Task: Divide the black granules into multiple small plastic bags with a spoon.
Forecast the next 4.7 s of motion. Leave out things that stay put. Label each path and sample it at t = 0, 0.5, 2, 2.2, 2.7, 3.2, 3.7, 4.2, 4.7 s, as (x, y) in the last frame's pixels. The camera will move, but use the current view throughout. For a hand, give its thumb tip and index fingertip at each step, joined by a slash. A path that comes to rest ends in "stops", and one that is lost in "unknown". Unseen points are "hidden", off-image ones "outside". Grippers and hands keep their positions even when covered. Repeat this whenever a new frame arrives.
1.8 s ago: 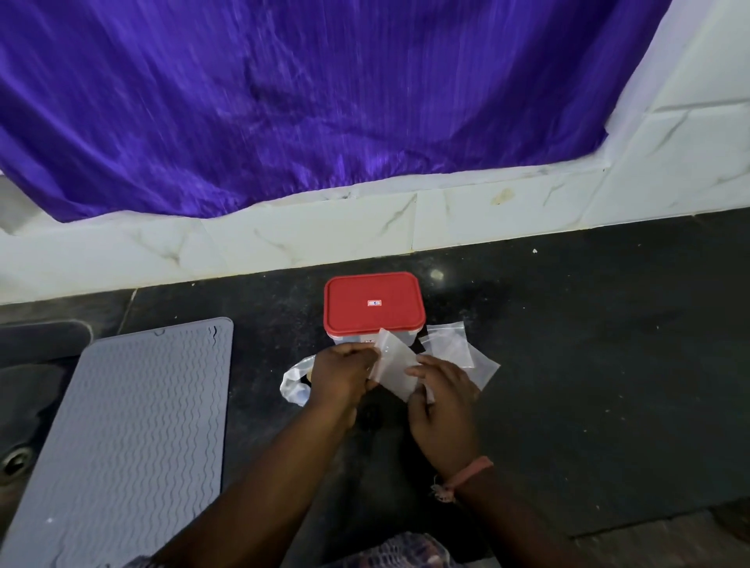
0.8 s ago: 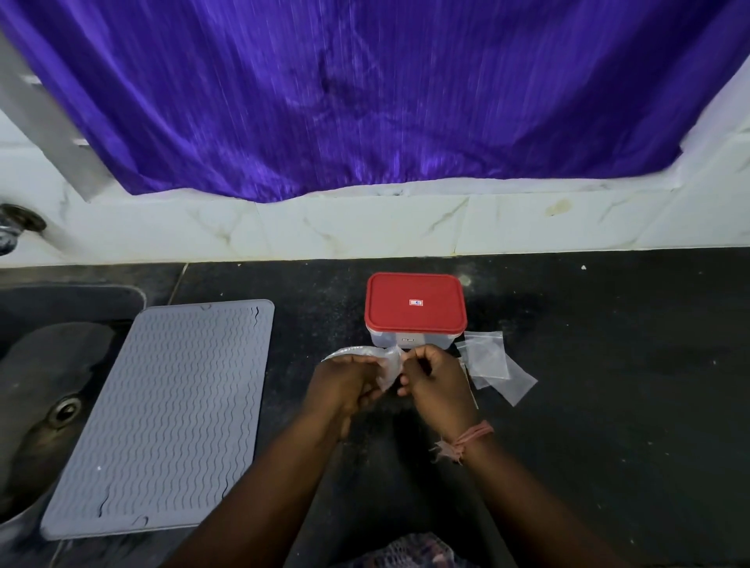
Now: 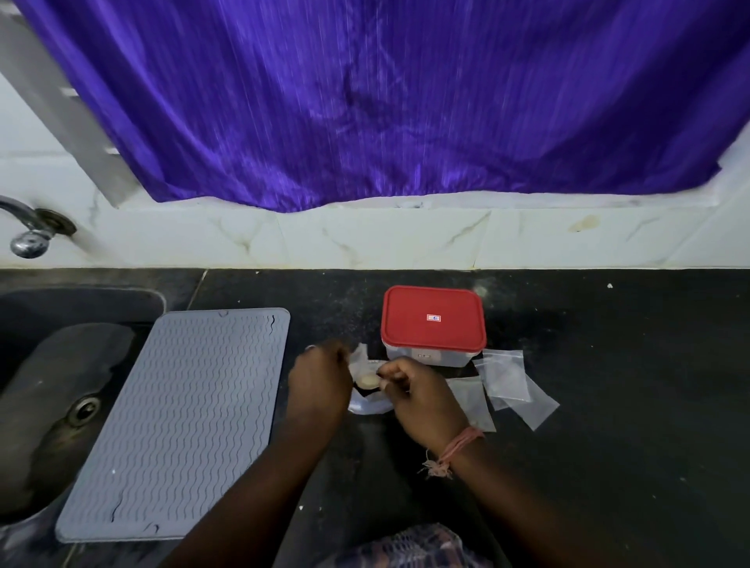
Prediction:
small wooden spoon: (377, 382) (384, 382) (404, 392) (407, 389) (387, 371) (375, 369) (393, 373) (394, 398) (400, 399)
small clear zip bag: (356, 358) (315, 358) (351, 355) (330, 342) (345, 362) (360, 364) (343, 375) (345, 379) (348, 365)
left hand: (335, 358)/(343, 359) (300, 366)/(305, 365) (343, 365)/(350, 366) (322, 357)/(324, 354) (337, 355)/(344, 375) (353, 370)/(370, 366) (331, 374)/(337, 370) (344, 389)/(345, 388) (355, 382)/(360, 376)
right hand: (386, 385)/(378, 376) (404, 387)/(407, 383) (427, 402)/(412, 405) (433, 400)/(419, 399) (417, 383)/(410, 390) (388, 375)/(374, 373) (419, 380)/(412, 376) (406, 404)/(410, 415) (422, 399)/(412, 403)

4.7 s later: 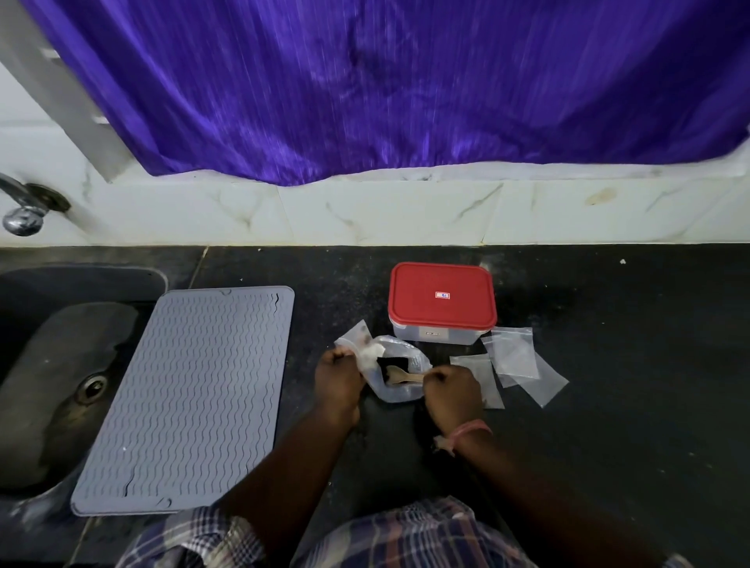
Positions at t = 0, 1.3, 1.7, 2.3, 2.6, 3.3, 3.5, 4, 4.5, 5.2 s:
small wooden spoon: (409, 377) (391, 343) (385, 345) (409, 365) (410, 375) (410, 382) (410, 383) (419, 378) (407, 364) (388, 353)
small clear zip bag: (355, 343) (352, 339) (372, 348) (341, 346) (349, 357) (355, 355) (356, 353) (354, 357) (359, 351) (371, 356)
left hand: (363, 360)/(367, 354) (355, 336)/(366, 345) (360, 348)/(374, 340) (332, 345)/(343, 344) (353, 357)/(363, 360) (357, 361)/(367, 361) (363, 359)/(369, 355) (353, 361)/(360, 355) (351, 344)/(359, 351) (360, 354)/(373, 346)
right hand: (431, 377)/(421, 380) (418, 349)/(407, 351) (402, 362)/(389, 353) (430, 371)/(426, 372) (424, 385)/(425, 389) (438, 389)/(428, 385) (433, 391)/(423, 387) (444, 387)/(431, 382) (435, 373)/(424, 373) (414, 376)/(398, 355)

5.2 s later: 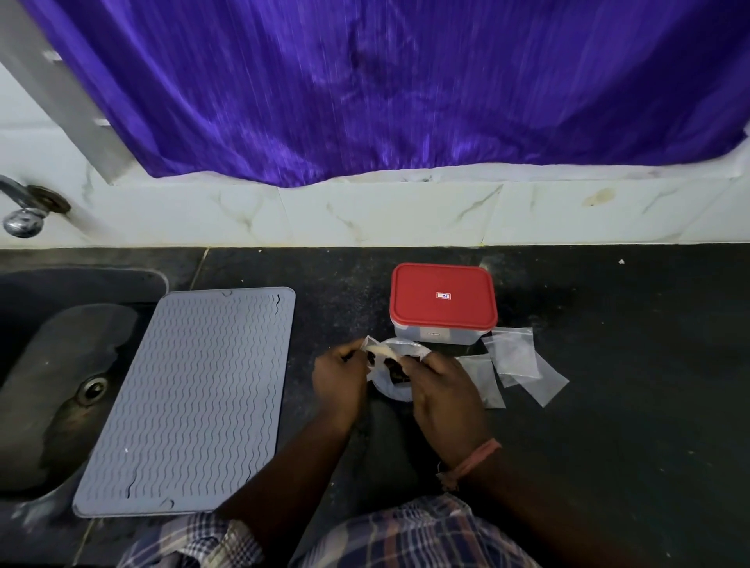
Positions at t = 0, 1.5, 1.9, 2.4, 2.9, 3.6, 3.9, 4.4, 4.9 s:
small wooden spoon: (390, 354) (418, 369) stops
small clear zip bag: (373, 357) (400, 347) (403, 353) (428, 365) (482, 385) (491, 371) (484, 370) (492, 373) (498, 377)
small clear zip bag: (514, 353) (514, 353) (514, 353) (514, 353) (514, 353) (514, 353) (514, 353) (514, 353) (531, 344)
left hand: (362, 354)/(375, 346) (397, 332)/(400, 329) (403, 336)/(412, 338) (419, 339)/(422, 345) (473, 366)/(473, 369) (500, 386)/(489, 396) (495, 409)/(479, 386) (498, 414)/(478, 389) (508, 406)/(487, 386)
right hand: (416, 376)/(400, 355) (414, 331)/(415, 319) (418, 333)/(413, 344) (447, 344)/(444, 351) (485, 377)/(477, 377) (500, 375)/(504, 363) (486, 392)/(484, 385) (512, 376)/(506, 375) (538, 375)/(532, 374)

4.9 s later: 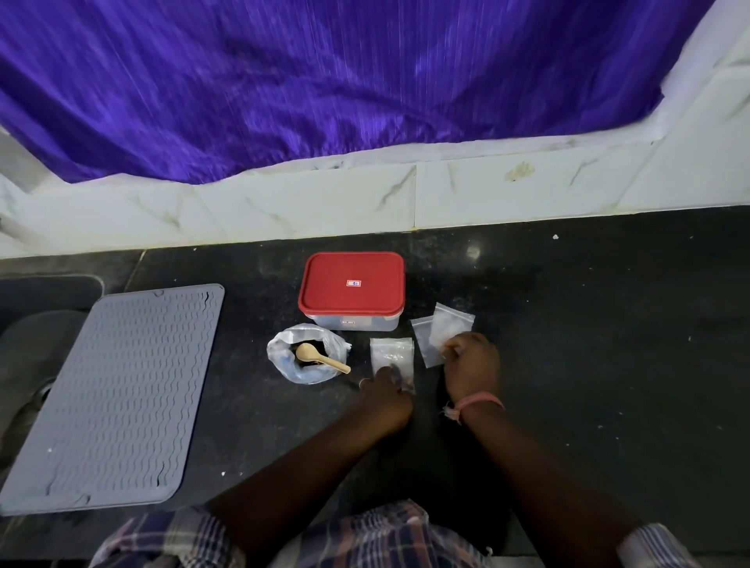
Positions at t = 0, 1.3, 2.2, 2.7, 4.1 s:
small clear zip bag: (393, 362) hidden (290, 358) stops
small clear zip bag: (450, 327) (309, 360) (297, 344) (285, 342) (259, 338)
left hand: (408, 390)/(396, 371) (290, 349)/(288, 340) (282, 347)/(292, 343) (278, 348)/(271, 337) (280, 346)/(277, 346)
right hand: (451, 357)/(444, 357) (300, 362)/(306, 364) (296, 341)/(285, 345) (288, 349)/(287, 347) (319, 374)/(320, 366)

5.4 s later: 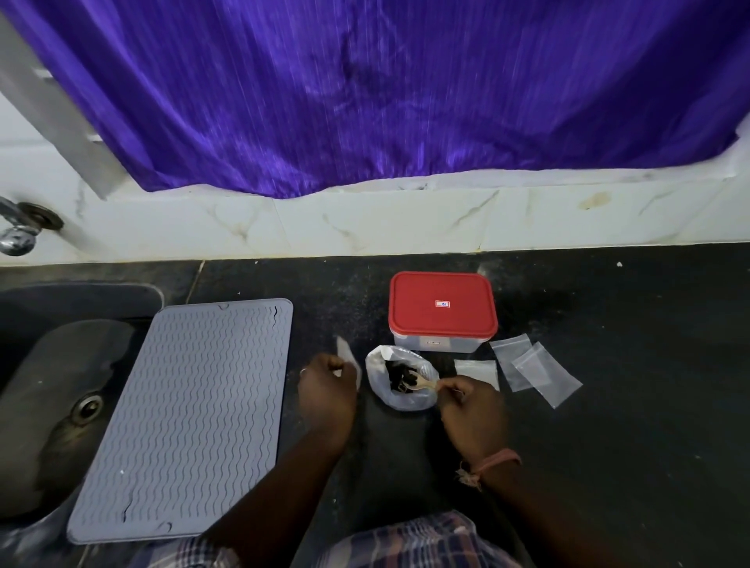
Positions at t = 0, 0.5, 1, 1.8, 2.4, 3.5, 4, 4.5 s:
small wooden spoon: (428, 383) (419, 384) (400, 378) (420, 370) (407, 386) (399, 372) (382, 373) (420, 389)
small clear zip bag: (347, 358) (361, 368) (362, 367) (347, 374) (357, 374) (364, 371) (368, 375) (358, 383)
left hand: (351, 365)/(353, 371) (353, 367)/(359, 362) (362, 380)/(379, 367) (333, 368)/(341, 364) (370, 385)/(380, 382) (357, 367)/(369, 376) (358, 375)/(366, 360) (358, 380)/(370, 387)
right hand: (441, 391)/(433, 388) (444, 394)/(438, 398) (425, 381)/(414, 381) (440, 378)/(433, 372) (428, 391)/(418, 393) (428, 378)/(419, 379) (399, 396)/(387, 382) (435, 397)/(432, 402)

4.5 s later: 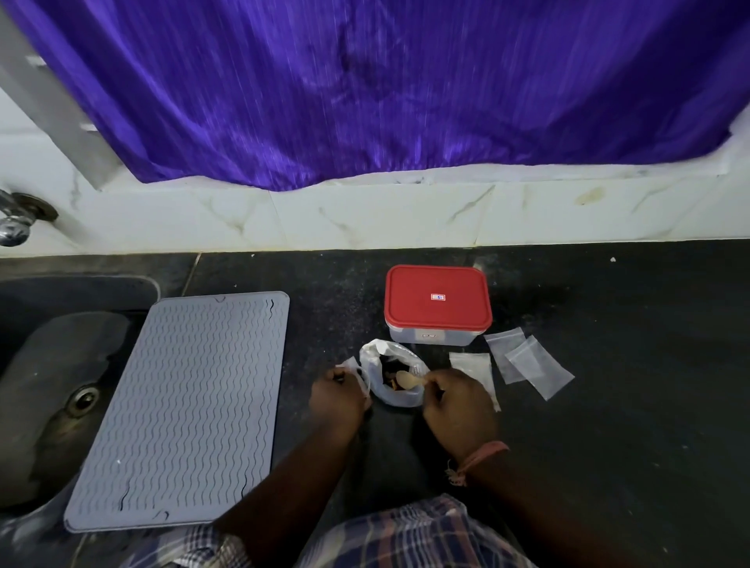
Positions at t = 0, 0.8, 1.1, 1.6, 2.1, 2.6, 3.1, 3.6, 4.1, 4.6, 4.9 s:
small wooden spoon: (415, 381) (413, 380) (413, 380) (398, 363) (383, 363) (417, 367) (398, 370) (409, 382) stops
small clear zip bag: (354, 375) (359, 373) (356, 376) (367, 366) (373, 368) (363, 365) (365, 363) (373, 332) (384, 325) (380, 335) (383, 336)
left hand: (353, 372)/(365, 379) (358, 376)/(368, 375) (349, 369)/(356, 371) (361, 356)/(373, 362) (359, 370)/(377, 359) (354, 353)/(367, 364) (358, 352)/(373, 349) (352, 307)/(375, 310) (379, 320)/(385, 311) (386, 323)/(392, 318) (388, 322)/(395, 321)
right hand: (430, 388)/(427, 393) (435, 387)/(426, 384) (439, 387)/(429, 387) (423, 364)/(415, 364) (397, 384)/(387, 376) (435, 373)/(429, 370) (406, 373)/(407, 361) (402, 317)/(394, 314) (411, 312)/(406, 306) (399, 320)/(393, 322) (398, 321)/(389, 322)

